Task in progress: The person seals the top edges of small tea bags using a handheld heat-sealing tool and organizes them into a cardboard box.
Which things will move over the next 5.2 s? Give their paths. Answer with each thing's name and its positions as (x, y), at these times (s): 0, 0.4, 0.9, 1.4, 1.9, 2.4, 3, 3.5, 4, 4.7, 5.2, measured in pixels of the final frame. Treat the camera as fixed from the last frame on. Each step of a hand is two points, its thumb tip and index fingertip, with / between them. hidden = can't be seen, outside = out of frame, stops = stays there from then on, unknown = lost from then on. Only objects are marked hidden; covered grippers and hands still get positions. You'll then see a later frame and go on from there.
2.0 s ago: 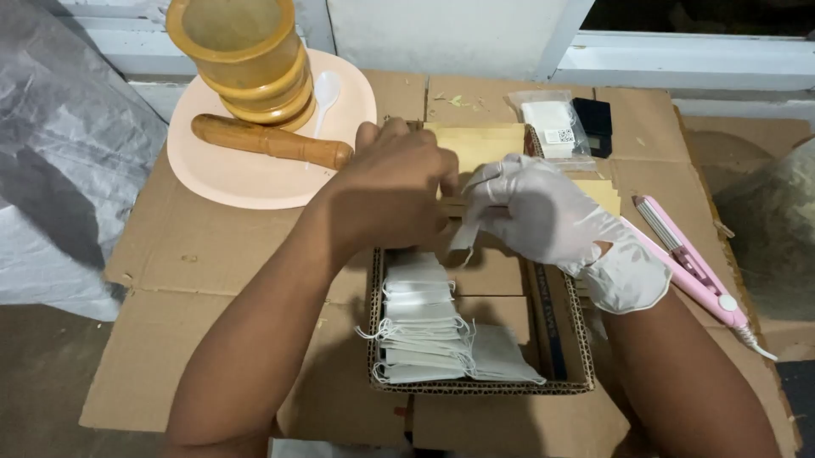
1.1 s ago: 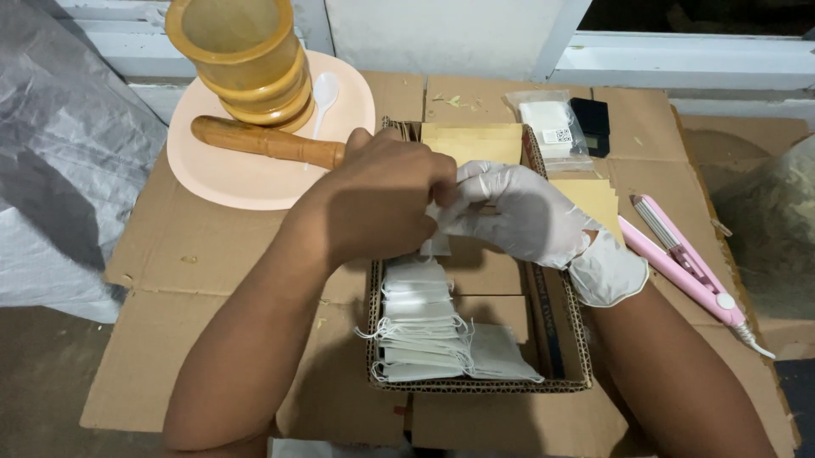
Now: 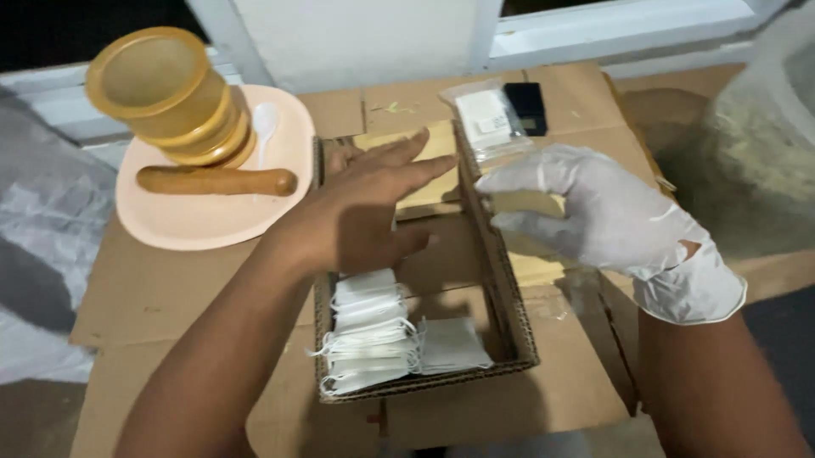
pink heat-sealing iron: (629, 227) (629, 227) (630, 211) (629, 191) (596, 171) (469, 212) (487, 192) (480, 171) (475, 167) (479, 132) (492, 121)
small white tea bag: hidden hidden hidden hidden (390, 250) (390, 250) (411, 226) (416, 201) (424, 204) (412, 162) (421, 150)
left hand: (430, 242)/(454, 156) (574, 217)/(594, 181) (614, 231)/(628, 171) (605, 220)/(636, 169) (421, 204)/(474, 180) (343, 250)/(393, 248) (395, 204)/(396, 208) (384, 193)/(401, 172) (426, 195)/(403, 179) (417, 181)/(401, 152) (415, 177)/(395, 156)
right hand: (500, 225)/(473, 187) (624, 171)/(628, 156) (626, 231)/(634, 199) (629, 202)/(640, 190) (565, 203)/(562, 148) (470, 260)/(441, 213) (481, 232)/(449, 192) (474, 189)/(463, 161) (475, 178)/(458, 166) (467, 153)/(465, 121) (487, 135)/(481, 106)

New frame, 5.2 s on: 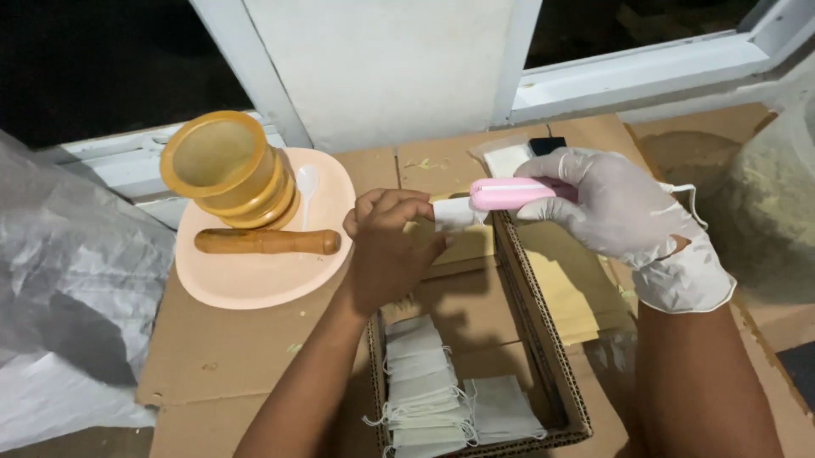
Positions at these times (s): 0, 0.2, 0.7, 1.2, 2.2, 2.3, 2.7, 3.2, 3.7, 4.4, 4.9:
pink heat-sealing iron: (528, 193) (536, 195) (545, 192) (546, 195) (536, 191) (535, 193) (523, 200) (492, 217) (481, 219) (480, 218) (473, 218)
small white tea bag: (457, 214) (462, 213) (463, 210) (463, 214) (459, 214) (456, 213) (450, 221) (458, 231) (461, 240) (460, 240) (449, 243)
left hand: (454, 242)/(435, 222) (455, 235)/(438, 229) (457, 238)/(443, 232) (460, 242)/(442, 227) (463, 247)/(443, 221) (461, 241)/(444, 224) (453, 234)/(444, 217) (455, 241)/(441, 240) (457, 243)/(448, 224) (465, 250)/(444, 214) (449, 232)/(445, 214)
right hand: (524, 208)/(516, 179) (531, 213)/(522, 183) (541, 217)/(528, 176) (541, 218)/(530, 177) (531, 221)/(517, 182) (530, 219)/(518, 181) (518, 222)/(507, 189) (497, 233)/(478, 206) (479, 235)/(470, 205) (487, 225)/(478, 210) (475, 230)/(468, 192)

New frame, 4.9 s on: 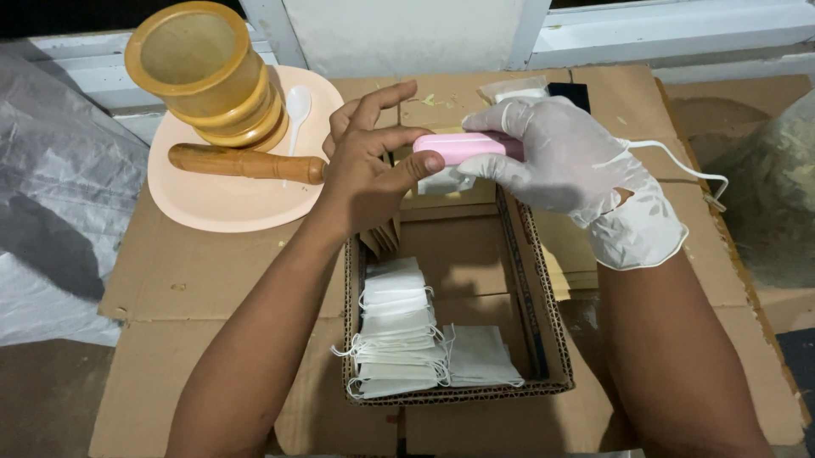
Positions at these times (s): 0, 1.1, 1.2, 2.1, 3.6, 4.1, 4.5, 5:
right hand: (474, 161)/(471, 121) (468, 167)/(469, 142) (464, 164)/(469, 137) (460, 166)/(468, 145) (474, 163)/(465, 148) (477, 164)/(465, 153) stops

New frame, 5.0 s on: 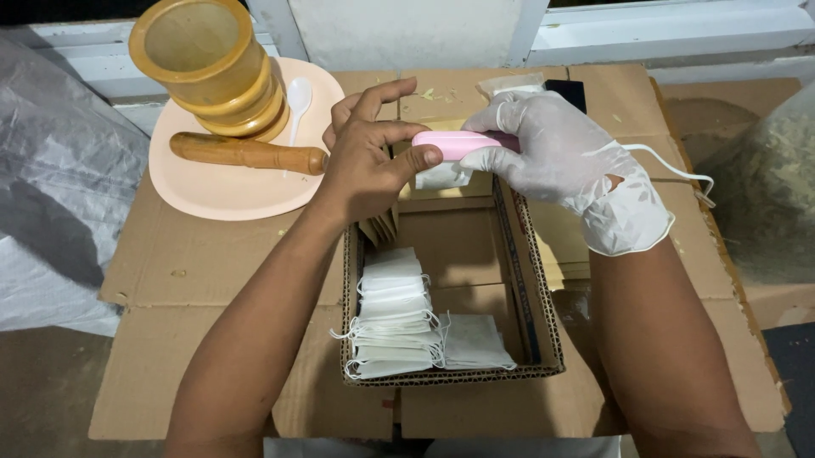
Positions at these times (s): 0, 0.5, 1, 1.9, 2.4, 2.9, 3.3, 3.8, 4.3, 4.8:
left hand: (444, 153)/(441, 143) (444, 154)/(439, 141) (440, 160)/(438, 143) (443, 170)/(439, 154) (442, 169)/(441, 152) (442, 170)/(440, 150) (443, 171)/(441, 151) (442, 171)/(440, 150) (442, 170)/(442, 149) (451, 180)/(440, 104)
right hand: (471, 156)/(461, 147) (474, 155)/(462, 146) (462, 168)/(464, 150) (474, 168)/(466, 157) (470, 169)/(467, 153) (470, 170)/(467, 153) (472, 170)/(467, 154) (466, 169)/(465, 163) (466, 170)/(465, 161) (482, 166)/(471, 151)

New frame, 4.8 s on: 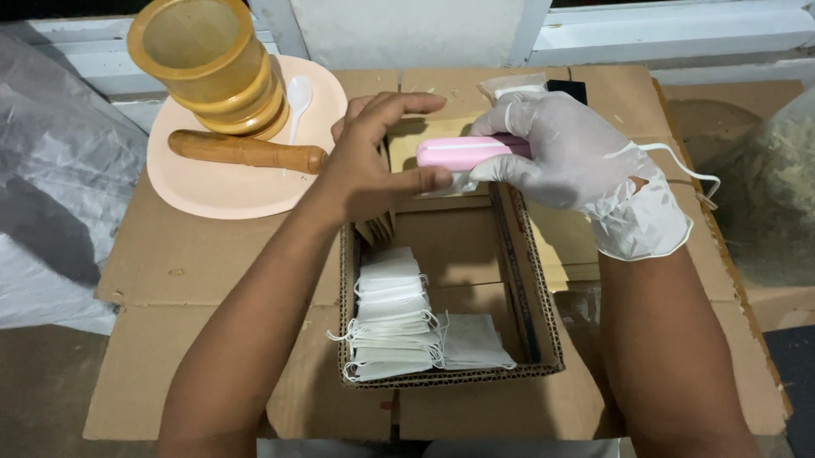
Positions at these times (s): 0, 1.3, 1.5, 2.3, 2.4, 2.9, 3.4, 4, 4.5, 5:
pink heat-sealing iron: (476, 151) (466, 163) (466, 163) (463, 154) (461, 156) (459, 156) (461, 161) (470, 192) stops
small white tea bag: (453, 184) (445, 193) (444, 193) (441, 184) (441, 185) (441, 183) (445, 187) (447, 213) stops
left hand: (451, 179)/(441, 102) (430, 204)/(438, 128) (426, 200)/(436, 131) (430, 176)/(420, 150) (431, 176)/(419, 153) (430, 178)/(420, 148) (420, 180)/(421, 159) (424, 212)/(423, 189) (423, 212)/(426, 179) (426, 215)/(425, 179)
right hand: (483, 166)/(471, 150) (458, 183)/(458, 160) (461, 180)/(460, 164) (469, 166)/(451, 148) (475, 162)/(451, 151) (462, 165)/(450, 155) (462, 179)/(452, 159) (463, 213)/(459, 184) stops

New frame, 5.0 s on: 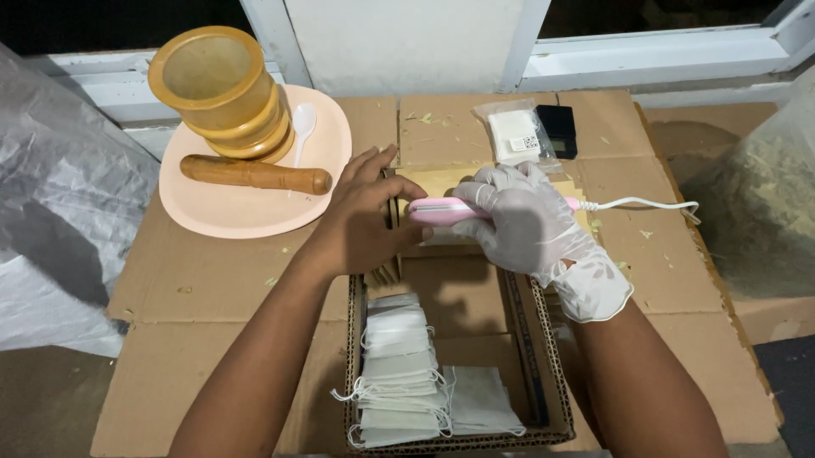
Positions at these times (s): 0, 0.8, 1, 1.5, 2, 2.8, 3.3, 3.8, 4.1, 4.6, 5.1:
pink heat-sealing iron: (465, 210) (470, 208) (466, 208) (475, 190) (489, 189) (664, 205) (651, 211) (660, 206) (660, 208) (680, 238) (702, 269)
small white tea bag: (443, 233) (445, 233) (445, 233) (444, 204) stops
left hand: (425, 234)/(423, 201) (421, 238)/(422, 203) (424, 235)/(420, 201) (424, 234)/(417, 176) (435, 204)/(422, 151) (622, 220)/(640, 188) (619, 240)/(638, 215) (632, 244)/(636, 216) (633, 246)/(633, 212) (590, 231)/(598, 186) (560, 236)/(534, 196)
right hand: (455, 233)/(460, 202) (458, 230)/(463, 201) (457, 231)/(463, 201) (468, 216)/(474, 169) (486, 219)/(485, 162) (627, 236)/(657, 205) (621, 236)/(639, 227) (627, 228)/(647, 225) (632, 220)/(652, 209) (614, 202)/(629, 178) (563, 226)/(574, 199)

